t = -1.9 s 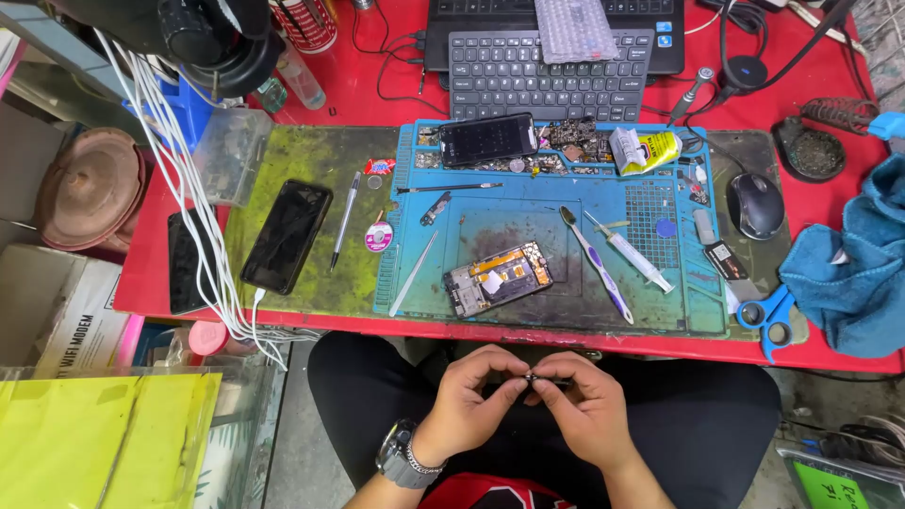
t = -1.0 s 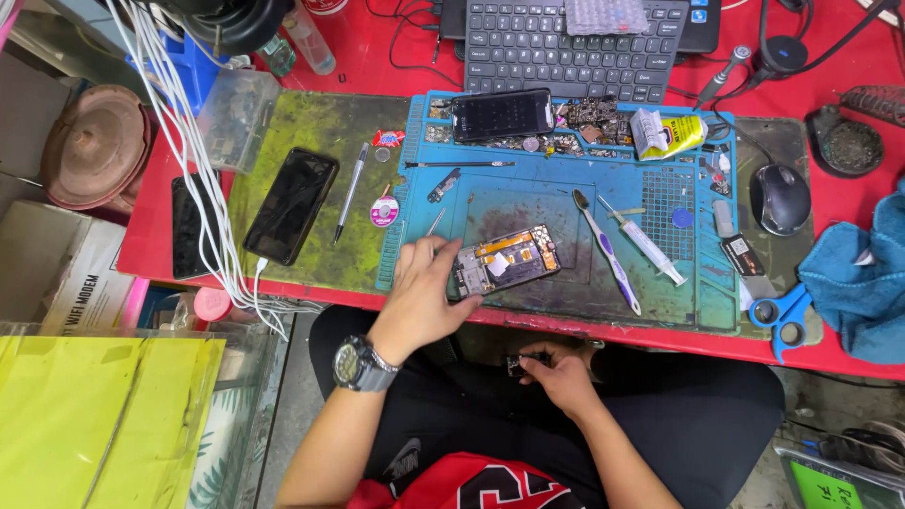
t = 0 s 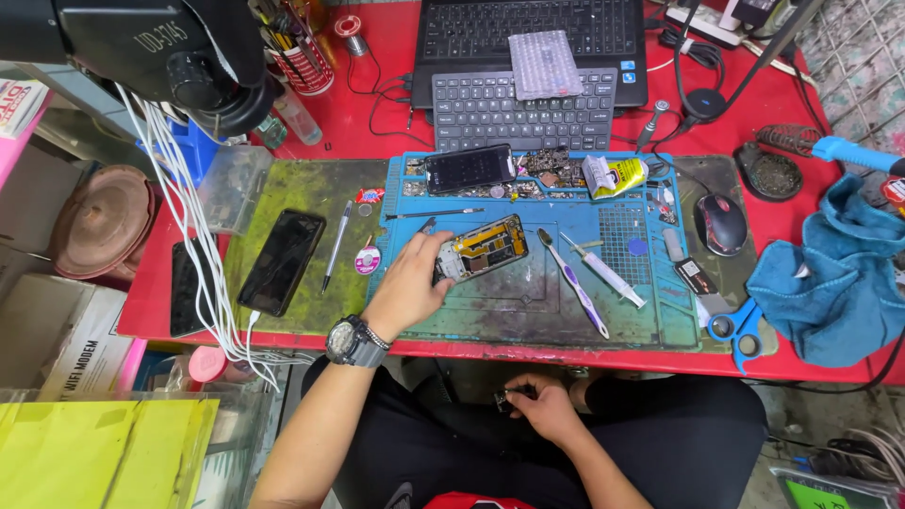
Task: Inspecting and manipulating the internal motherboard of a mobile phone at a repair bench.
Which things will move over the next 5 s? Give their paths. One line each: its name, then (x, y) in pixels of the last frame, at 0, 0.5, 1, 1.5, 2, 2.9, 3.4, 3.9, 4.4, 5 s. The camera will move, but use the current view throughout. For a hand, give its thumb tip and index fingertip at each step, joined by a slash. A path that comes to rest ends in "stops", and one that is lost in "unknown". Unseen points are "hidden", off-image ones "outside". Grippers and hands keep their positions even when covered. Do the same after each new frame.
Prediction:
opened phone chassis with orange flex cables: (484, 247) (487, 255) (499, 276) (490, 269) (483, 266) (441, 244) (418, 351) (463, 422) stops
small phone motherboard: (509, 399) (510, 398) (508, 400) (509, 398) (510, 398) (507, 398) (508, 406) (529, 364) (520, 362) (485, 374)
left hand: (452, 282)/(452, 233) (451, 271)/(454, 253) (464, 305)/(465, 295) (467, 294)/(461, 309) (459, 292)/(460, 297) (418, 267)/(417, 255) (377, 339)/(367, 324) (460, 388)/(465, 374) (463, 390)/(464, 368) (471, 394)/(475, 361)
right hand: (508, 394)/(507, 389) (507, 395)/(507, 389) (507, 394)/(506, 390) (508, 394)/(507, 389) (508, 393)/(507, 389) (507, 394)/(506, 388) (509, 401)/(503, 394) (549, 364)/(551, 351) (541, 378)/(542, 354) (512, 382)/(512, 373)

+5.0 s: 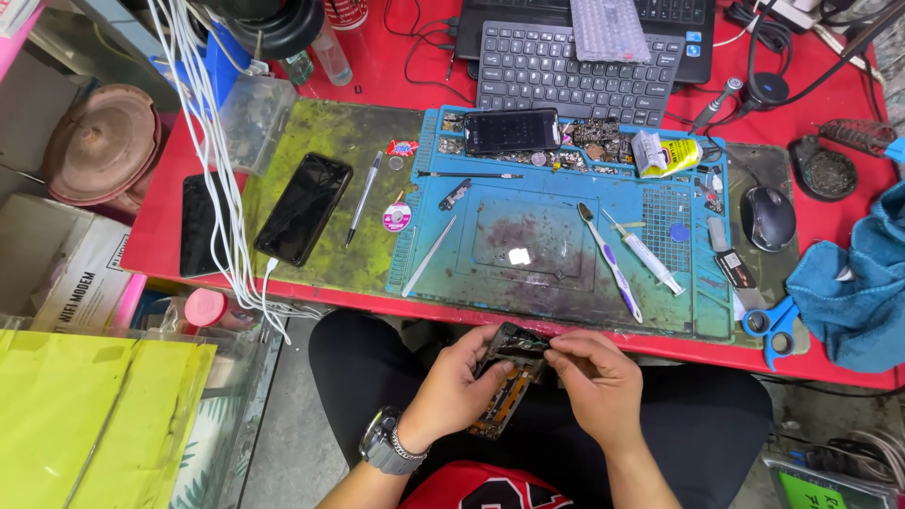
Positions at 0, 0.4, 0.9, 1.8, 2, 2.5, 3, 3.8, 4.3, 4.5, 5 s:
left hand: (511, 364)/(516, 331) (512, 359)/(517, 330) (513, 353)/(518, 324) (509, 348)/(514, 323) (502, 341)/(515, 324) (500, 343)/(514, 327) (497, 336)/(507, 341) (505, 342)/(513, 312) (506, 352)/(519, 315) stops
right hand: (550, 355)/(551, 347) (550, 352)/(549, 341) (550, 346)/(547, 335) (547, 344)/(544, 330) (547, 346)/(546, 329) (545, 350)/(548, 333) (542, 350)/(545, 337) (534, 354)/(539, 325) (538, 354)/(539, 323) (553, 346)/(545, 333) (557, 338)/(548, 334)

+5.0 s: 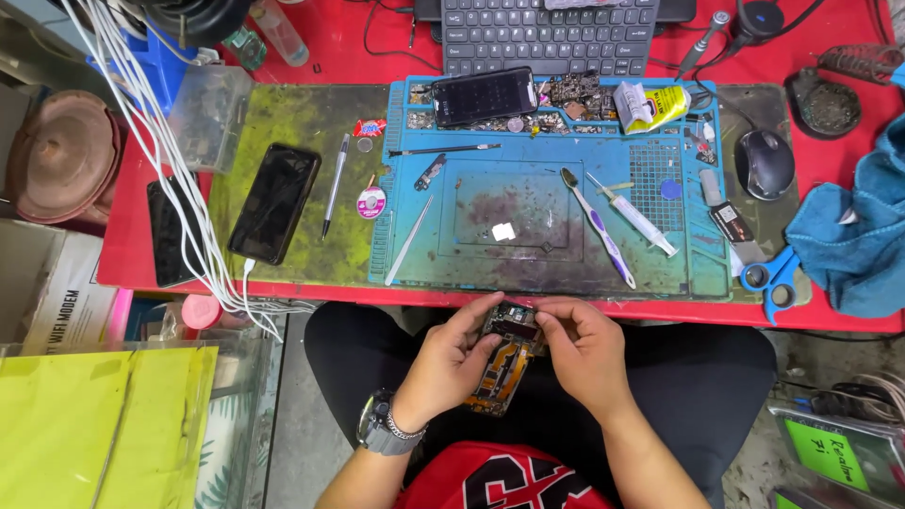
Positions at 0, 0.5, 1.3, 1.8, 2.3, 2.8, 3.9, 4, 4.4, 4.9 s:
opened phone chassis with orange flex cables: (502, 363) (499, 360) (494, 350) (497, 345) (503, 352) (503, 357) (506, 368) (505, 365) (504, 360) (516, 353)
small phone motherboard: (515, 321) (513, 324) (497, 307) (495, 302) (502, 314) (503, 316) (505, 326) (505, 321) (499, 315) (500, 307)
left hand: (497, 340)/(503, 295) (496, 340)/(502, 299) (475, 310)/(478, 298) (485, 317)/(481, 282) (486, 325)/(488, 302) (486, 326)/(493, 308) (502, 331)/(508, 322) (496, 327)/(501, 320) (487, 320)/(482, 290) (496, 331)/(485, 289)
right hand: (545, 316)/(536, 312) (539, 315)/(537, 315) (526, 337)/(532, 323) (520, 346)/(533, 322) (529, 336)/(535, 306) (526, 337)/(530, 313) (532, 328)/(529, 311) (526, 332)/(527, 304) (521, 336)/(515, 321) (537, 340)/(498, 313)

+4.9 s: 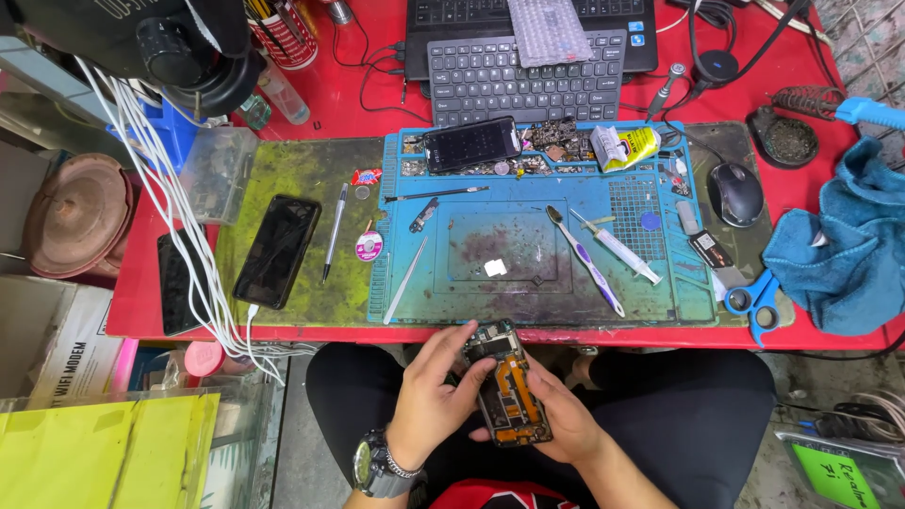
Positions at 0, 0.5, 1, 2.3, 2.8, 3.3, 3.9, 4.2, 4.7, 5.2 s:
opened phone chassis with orange flex cables: (508, 385) (514, 387) (518, 383) (522, 408) (532, 412) (530, 402) (524, 406) stops
small phone motherboard: (491, 341) (496, 339) (504, 334) (521, 399) (530, 388) (531, 372) stops
left hand: (488, 364)/(474, 323) (501, 362)/(480, 338) (500, 355)/(492, 335) (519, 402)/(524, 391) (499, 391)/(524, 374) (507, 383)/(520, 378) (501, 375)/(498, 390) (504, 375)/(491, 400) (511, 374)/(514, 386) (512, 383)/(516, 383)
right hand: (527, 371)/(490, 347) (532, 372)/(491, 364) (534, 373)/(497, 348) (544, 394)/(533, 381) (558, 377)/(546, 370) (558, 368)/(546, 358) (549, 370)/(542, 385) (546, 373)/(550, 399) (553, 367)/(538, 370) (549, 377)/(534, 364)

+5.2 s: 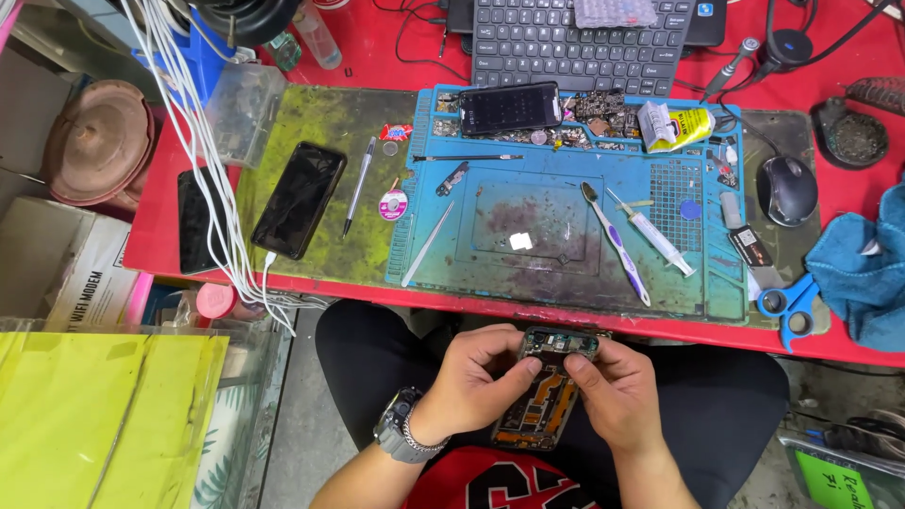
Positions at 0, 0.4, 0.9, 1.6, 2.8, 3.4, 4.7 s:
opened phone chassis with orange flex cables: (544, 390) (542, 394) (536, 395) (538, 409) (541, 402) stops
small phone motherboard: (559, 348) (556, 351) (550, 354) (551, 359) (547, 350) (546, 350) (538, 347)
left hand: (538, 360)/(542, 361) (525, 351)/(507, 380) (516, 350)/(497, 379) (523, 356)/(505, 384) (535, 357)/(538, 363) (537, 360)/(534, 367) (526, 358)/(511, 375)
right hand: (572, 358)/(557, 343) (573, 364)/(557, 345) (562, 371)/(550, 351) (569, 371)/(550, 363) (561, 359)/(546, 371) (558, 364)/(537, 355) (571, 372)/(542, 356)

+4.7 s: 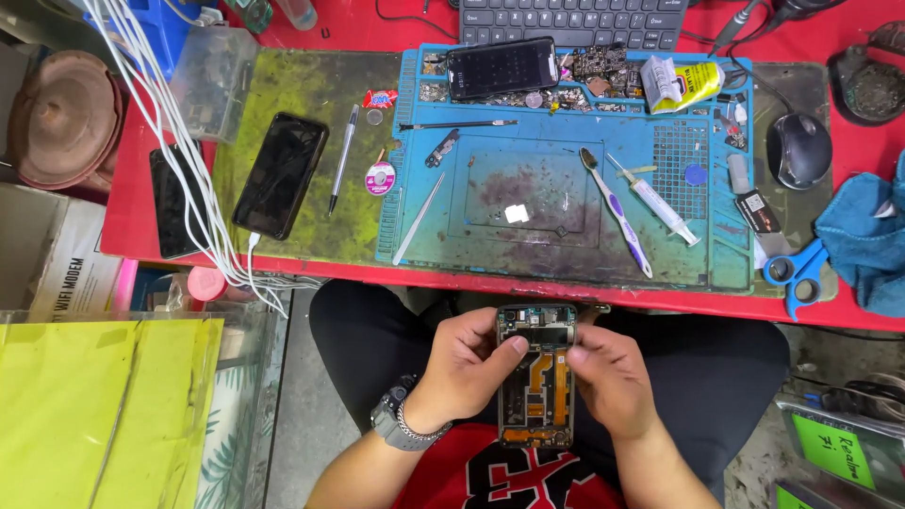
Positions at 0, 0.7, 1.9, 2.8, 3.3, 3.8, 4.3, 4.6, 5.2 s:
opened phone chassis with orange flex cables: (536, 376) (543, 376) (535, 353) (528, 372) (520, 395) (523, 392) (529, 328) (534, 236) (535, 230)
small phone motherboard: (536, 325) (543, 344) (525, 304) (518, 324) (499, 353) (505, 351) (493, 312) (505, 232) (508, 223)
left hand: (524, 338)/(508, 356) (527, 357)/(511, 371) (521, 333)/(512, 289) (518, 346)/(525, 305) (504, 372)/(502, 342) (510, 369)/(515, 336) (508, 319)/(490, 297) (521, 245)/(503, 213) (517, 237)/(501, 202)
right hand: (571, 350)/(540, 334) (553, 367)/(543, 355) (549, 352)/(547, 314) (534, 358)/(529, 328) (514, 380)/(502, 365) (518, 382)/(508, 360) (536, 344)/(538, 302) (553, 250)/(557, 218) (556, 228)/(561, 209)

